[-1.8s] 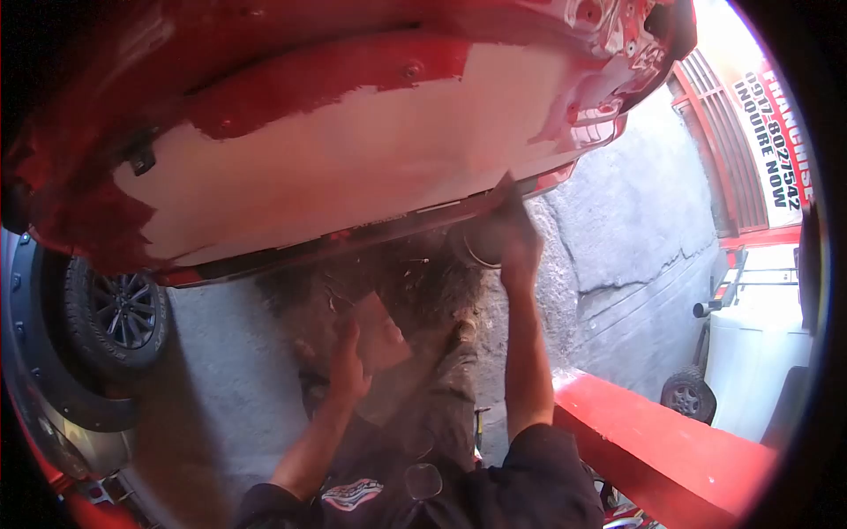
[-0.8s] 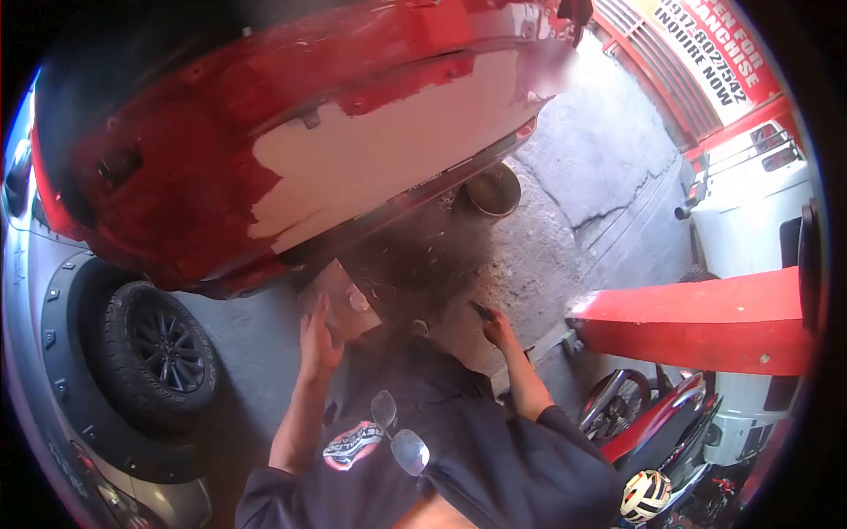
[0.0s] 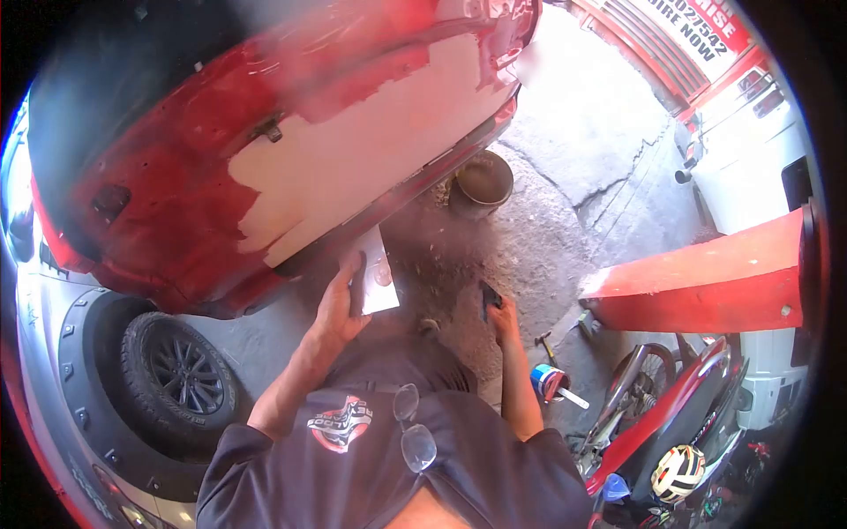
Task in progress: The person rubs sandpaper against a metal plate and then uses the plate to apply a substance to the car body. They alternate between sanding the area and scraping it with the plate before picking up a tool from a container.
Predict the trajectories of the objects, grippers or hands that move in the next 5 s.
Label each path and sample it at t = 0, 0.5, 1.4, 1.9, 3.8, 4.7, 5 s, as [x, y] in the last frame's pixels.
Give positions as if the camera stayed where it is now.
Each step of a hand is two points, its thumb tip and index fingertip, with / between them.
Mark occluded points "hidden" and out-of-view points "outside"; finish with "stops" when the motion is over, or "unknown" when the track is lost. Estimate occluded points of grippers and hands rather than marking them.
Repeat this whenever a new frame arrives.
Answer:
metal plate with a dab of filler: [372, 272] [271, 292] [260, 263] [300, 267] [264, 304] [270, 314] [230, 314]
metal spreader plate: [488, 299] [417, 341] [363, 300] [311, 312] [450, 384] [305, 285] [255, 281]
left hand: [355, 253]/[371, 255] [262, 275]/[276, 273] [237, 241]/[262, 253] [282, 257]/[308, 284] [251, 283]/[278, 283] [259, 296]/[275, 293] [213, 302]/[226, 299]
right hand: [488, 303]/[481, 294] [416, 353]/[423, 337] [365, 310]/[359, 278] [323, 329]/[299, 297] [446, 387]/[448, 383] [328, 279]/[316, 274] [295, 199]/[321, 172]

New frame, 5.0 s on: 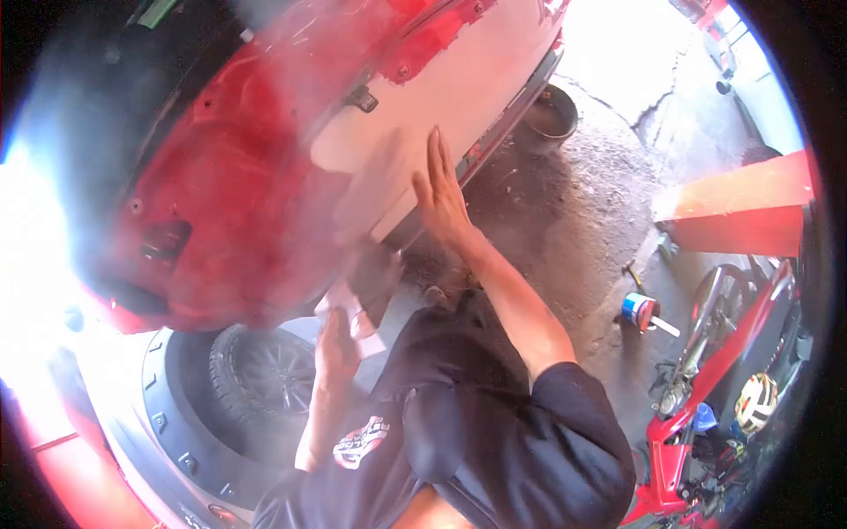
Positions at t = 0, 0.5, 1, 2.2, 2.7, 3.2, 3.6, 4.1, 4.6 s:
metal plate with a dab of filler: [352, 321] [335, 350] [307, 345] [293, 355] [294, 357] [294, 356] [295, 353] [306, 340] [306, 341]
metal spreader plate: [372, 276] [343, 306] [318, 312] [304, 316] [305, 322] [303, 321] [303, 317] [317, 309] [317, 309]
left hand: [329, 314]/[341, 305] [317, 342]/[334, 336] [289, 336]/[308, 329] [281, 344]/[297, 337] [278, 350]/[297, 341] [278, 347]/[296, 340] [284, 343]/[299, 338] [291, 329]/[309, 322] [289, 332]/[307, 322]
right hand: [414, 173]/[434, 136] [368, 115]/[414, 84] [386, 109]/[430, 85] [317, 213]/[358, 185] [315, 164]/[355, 127] [382, 122]/[422, 99] [413, 98]/[447, 87] [365, 162]/[405, 141] [440, 81]/[473, 80]

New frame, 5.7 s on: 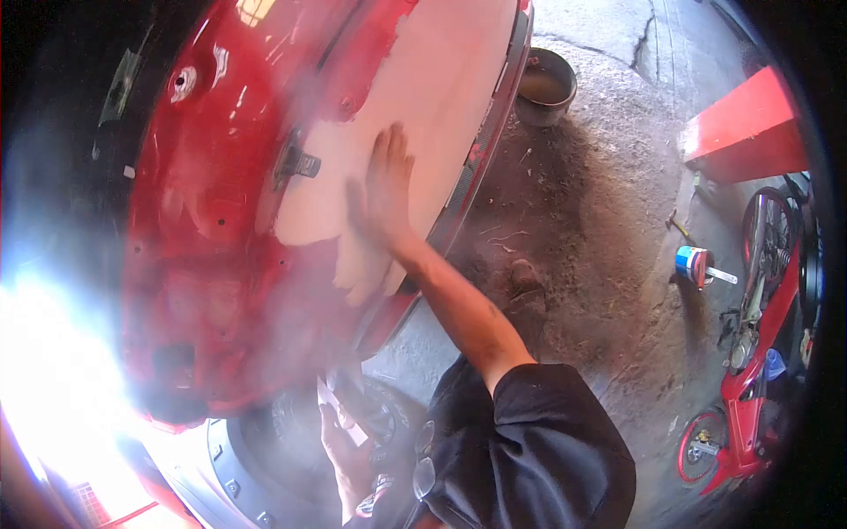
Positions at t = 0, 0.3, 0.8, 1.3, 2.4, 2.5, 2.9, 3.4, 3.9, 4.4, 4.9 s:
metal plate with a dab of filler: [341, 411] [341, 412] [334, 418] [326, 423] [330, 405] [328, 401] [320, 399] [295, 415] [295, 414] [303, 411] [303, 406]
metal spreader plate: [344, 377] [343, 373] [336, 383] [325, 386] [337, 364] [336, 357] [326, 351] [310, 371] [313, 373] [314, 373] [319, 363]
left hand: [321, 405]/[338, 393] [320, 407]/[336, 394] [314, 411]/[332, 396] [308, 419]/[320, 406] [292, 389]/[313, 374] [288, 383]/[310, 370] [276, 374]/[291, 359] [259, 392]/[273, 375] [263, 391]/[284, 386] [262, 382]/[283, 374] [263, 377]/[288, 368]
right hand: [353, 176]/[389, 131] [408, 80]/[446, 65] [391, 90]/[429, 70] [359, 169]/[398, 142] [394, 207]/[421, 173] [391, 172]/[423, 139] [425, 53]/[454, 52] [352, 183]/[392, 152] [324, 255]/[356, 216] [333, 151]/[372, 108] [358, 162]/[399, 128]

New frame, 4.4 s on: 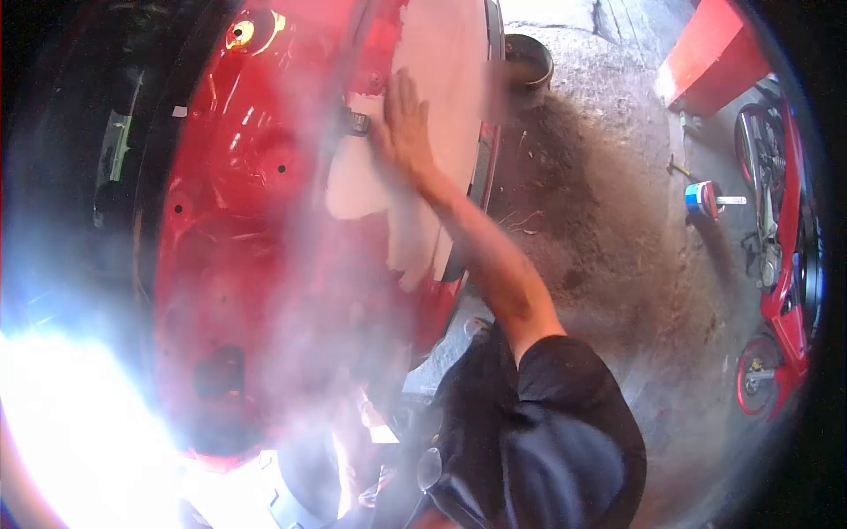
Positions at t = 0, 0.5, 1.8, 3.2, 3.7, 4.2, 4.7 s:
metal plate with a dab of filler: [376, 419] [376, 412] [352, 426] [369, 430] [367, 393] [365, 380] [385, 365]
metal spreader plate: [381, 372] [386, 358] [362, 376] [396, 385] [380, 329] [377, 314] [407, 290]
left hand: [322, 395]/[345, 382] [324, 387]/[350, 372] [318, 417]/[338, 401] [339, 420]/[363, 402] [309, 356]/[340, 344] [309, 345]/[340, 332] [337, 337]/[352, 315]
right hand: [369, 121]/[398, 79] [395, 130]/[425, 97] [458, 309]/[461, 279] [409, 277]/[432, 236] [405, 82]/[434, 67] [402, 118]/[434, 92] [433, 289]/[419, 269]

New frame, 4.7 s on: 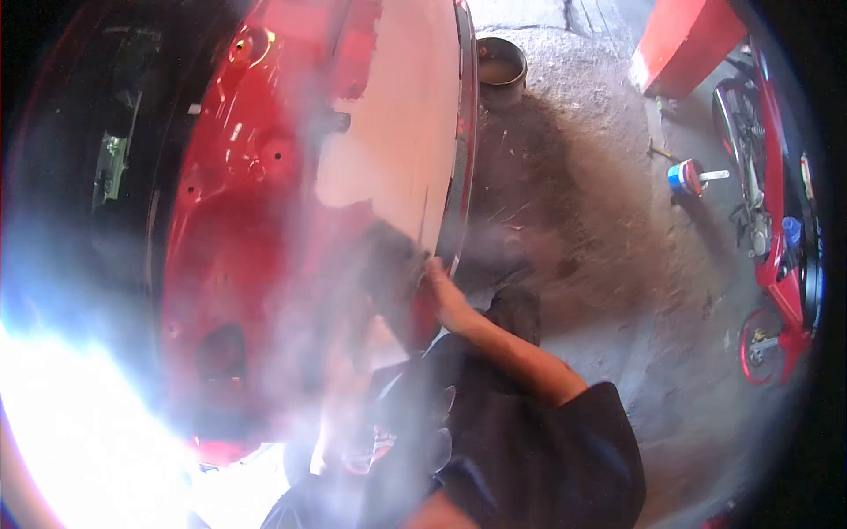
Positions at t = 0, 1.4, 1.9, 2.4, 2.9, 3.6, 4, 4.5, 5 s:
metal plate with a dab of filler: [377, 341] [421, 116] [461, 127] [474, 104] [472, 124] [444, 126] [450, 137] [437, 156] [430, 150]
metal spreader plate: [393, 268] [556, 122] [592, 80] [555, 115] [553, 97] [482, 179] [557, 76] [512, 88] [489, 110]
left hand: [330, 314]/[344, 296] [380, 95]/[397, 101] [458, 106]/[479, 128] [440, 82]/[446, 74] [472, 104]/[494, 135] [451, 118]/[474, 147] [461, 110]/[485, 158] [440, 120]/[479, 152] [424, 125]/[475, 126]
right hand: [417, 265]/[403, 250] [563, 147]/[557, 117] [616, 102]/[613, 69] [568, 149]/[550, 80] [581, 132]/[558, 70] [503, 230]/[469, 179] [571, 107]/[544, 66] [520, 132]/[504, 75] [505, 164]/[473, 111]

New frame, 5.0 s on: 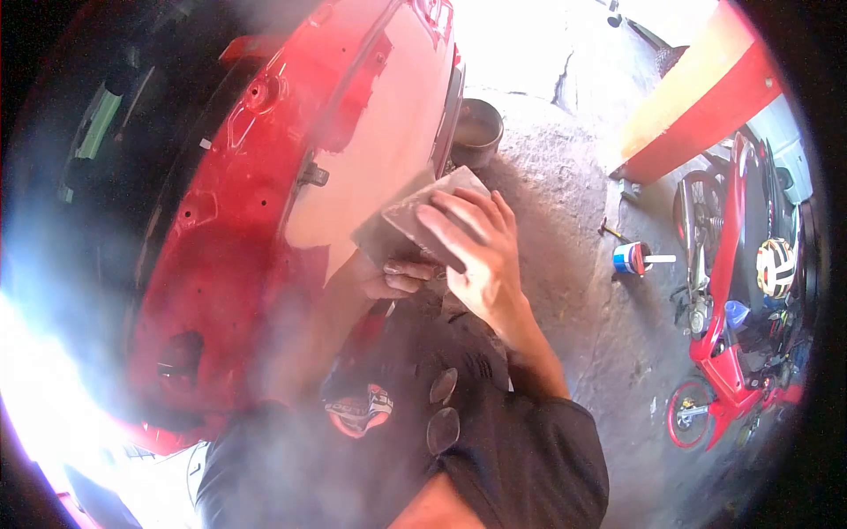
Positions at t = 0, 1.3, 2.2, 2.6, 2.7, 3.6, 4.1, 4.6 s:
metal plate with a dab of filler: [386, 231] [427, 245] [173, 217] [159, 209] [155, 206] [117, 181] [121, 189] [117, 211]
metal spreader plate: [438, 217] [495, 219] [435, 216] [400, 174] [393, 170] [395, 167] [410, 174] [384, 169]
left hand: [387, 208]/[426, 220] [414, 205]/[431, 224] [151, 151]/[175, 153] [141, 120]/[154, 127] [140, 120]/[150, 128] [116, 120]/[114, 140] [114, 118]/[115, 135] [106, 131]/[103, 153]
right hand: [440, 258]/[424, 220] [520, 245]/[502, 208] [443, 218]/[435, 209] [399, 176]/[391, 172] [388, 177]/[380, 173] [389, 171]/[385, 168] [408, 180]/[399, 176] [375, 174]/[378, 171]

